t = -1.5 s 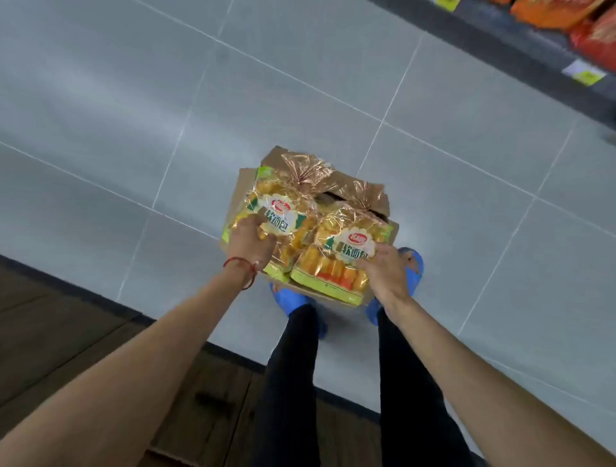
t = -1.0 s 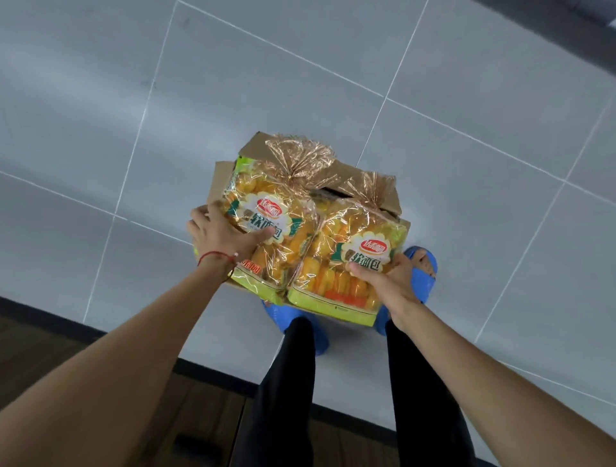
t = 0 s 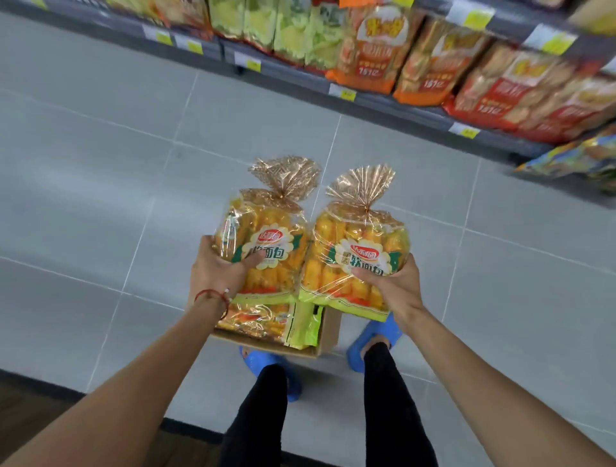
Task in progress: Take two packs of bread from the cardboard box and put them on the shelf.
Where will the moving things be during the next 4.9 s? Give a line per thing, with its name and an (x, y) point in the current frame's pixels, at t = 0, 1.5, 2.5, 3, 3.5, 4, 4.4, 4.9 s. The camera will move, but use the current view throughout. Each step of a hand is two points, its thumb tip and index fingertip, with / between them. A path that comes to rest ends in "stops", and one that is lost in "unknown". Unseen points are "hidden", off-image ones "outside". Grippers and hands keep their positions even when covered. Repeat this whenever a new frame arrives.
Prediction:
tie-top bag of bread rolls: (265, 243) outside outside outside outside outside outside outside
tie-top bag of bread rolls: (355, 257) outside outside outside outside outside outside outside
left hand: (266, 249)/(228, 246) outside outside outside outside outside outside outside
right hand: (351, 272)/(381, 255) outside outside outside outside outside outside outside

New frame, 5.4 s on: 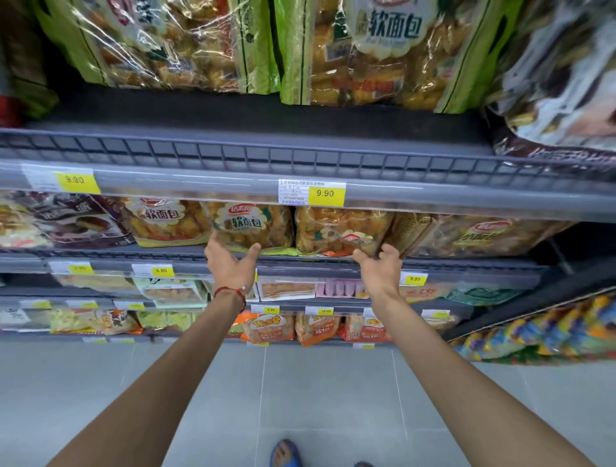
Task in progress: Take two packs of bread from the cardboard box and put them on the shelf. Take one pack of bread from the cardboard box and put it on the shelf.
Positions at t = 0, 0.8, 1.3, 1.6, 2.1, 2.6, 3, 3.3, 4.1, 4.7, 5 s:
left hand: (257, 243)/(217, 232) outside outside outside outside outside outside outside outside outside outside
right hand: (355, 251)/(382, 248) outside outside outside outside outside outside outside outside outside outside

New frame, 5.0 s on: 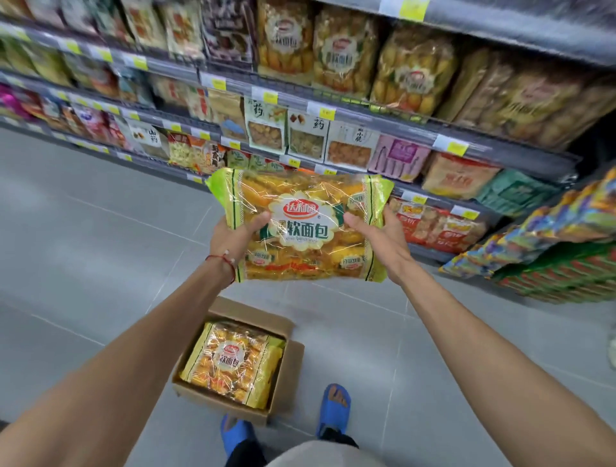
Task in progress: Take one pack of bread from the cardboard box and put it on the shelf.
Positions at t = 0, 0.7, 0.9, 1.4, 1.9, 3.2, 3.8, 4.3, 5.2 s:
green-edged flat bread pack: (301, 224) (343, 52) outside outside outside outside stops
left hand: (269, 214)/(254, 213) (320, 20)/(280, 23) outside outside outside outside (236, 92)/(220, 88) (191, 286)/(180, 278) (212, 358)/(213, 354)
right hand: (343, 208)/(376, 196) (373, 27)/(415, 10) outside outside outside outside (262, 77)/(254, 65) (225, 264)/(215, 257) (244, 336)/(242, 334)

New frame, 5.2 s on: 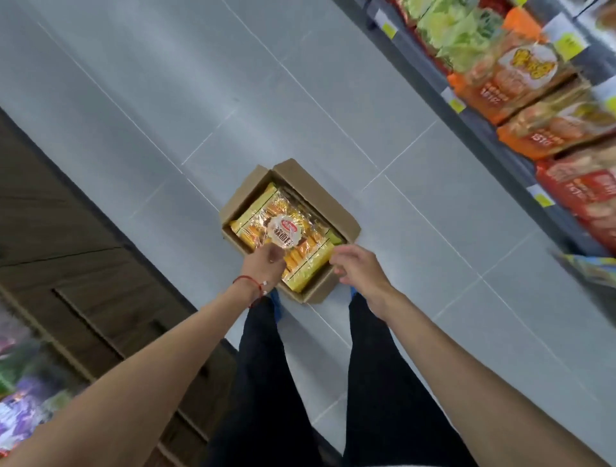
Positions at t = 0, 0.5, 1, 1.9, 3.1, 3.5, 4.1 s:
yellow-edged flat bread pack: (285, 234) (285, 234) (289, 237) (294, 241) (587, 168) outside hidden
left hand: (282, 259)/(284, 252) (267, 243)/(260, 229) (277, 217)/(255, 200) (269, 216)/(255, 211) (578, 122)/(500, 77) unknown
right hand: (332, 258)/(329, 251) (308, 259)/(317, 258) (303, 239)/(318, 254) (319, 246)/(323, 250) outside unknown

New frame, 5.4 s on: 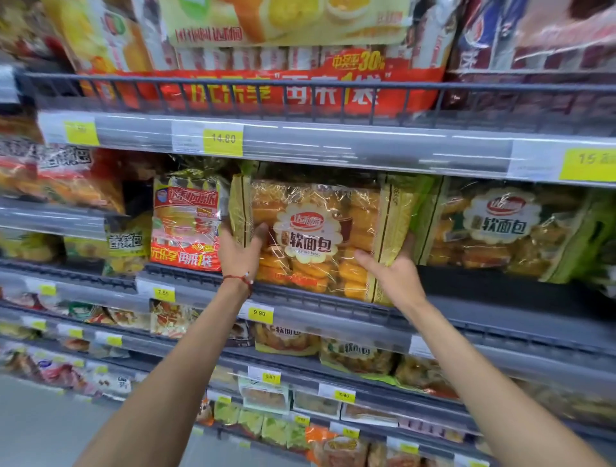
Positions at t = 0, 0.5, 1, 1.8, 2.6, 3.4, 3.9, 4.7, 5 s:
left hand: (267, 225)/(241, 218) (270, 276)/(235, 268) outside unknown
right hand: (348, 249)/(395, 229) (372, 297)/(388, 275) outside outside outside outside outside outside outside

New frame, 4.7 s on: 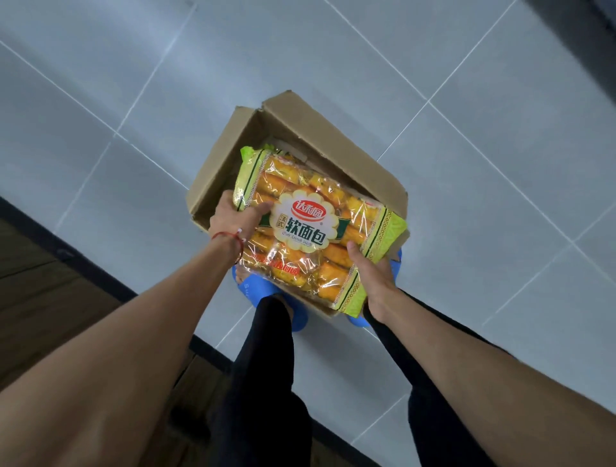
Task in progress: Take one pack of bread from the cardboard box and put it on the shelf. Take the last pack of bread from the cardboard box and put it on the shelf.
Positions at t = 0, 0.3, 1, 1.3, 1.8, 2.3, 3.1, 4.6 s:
green-edged flat bread pack: (310, 226) (367, 240) hidden hidden hidden hidden hidden hidden
left hand: (271, 200)/(249, 197) (319, 216)/(268, 200) unknown
right hand: (347, 244)/(357, 240) (449, 273)/(453, 259) unknown

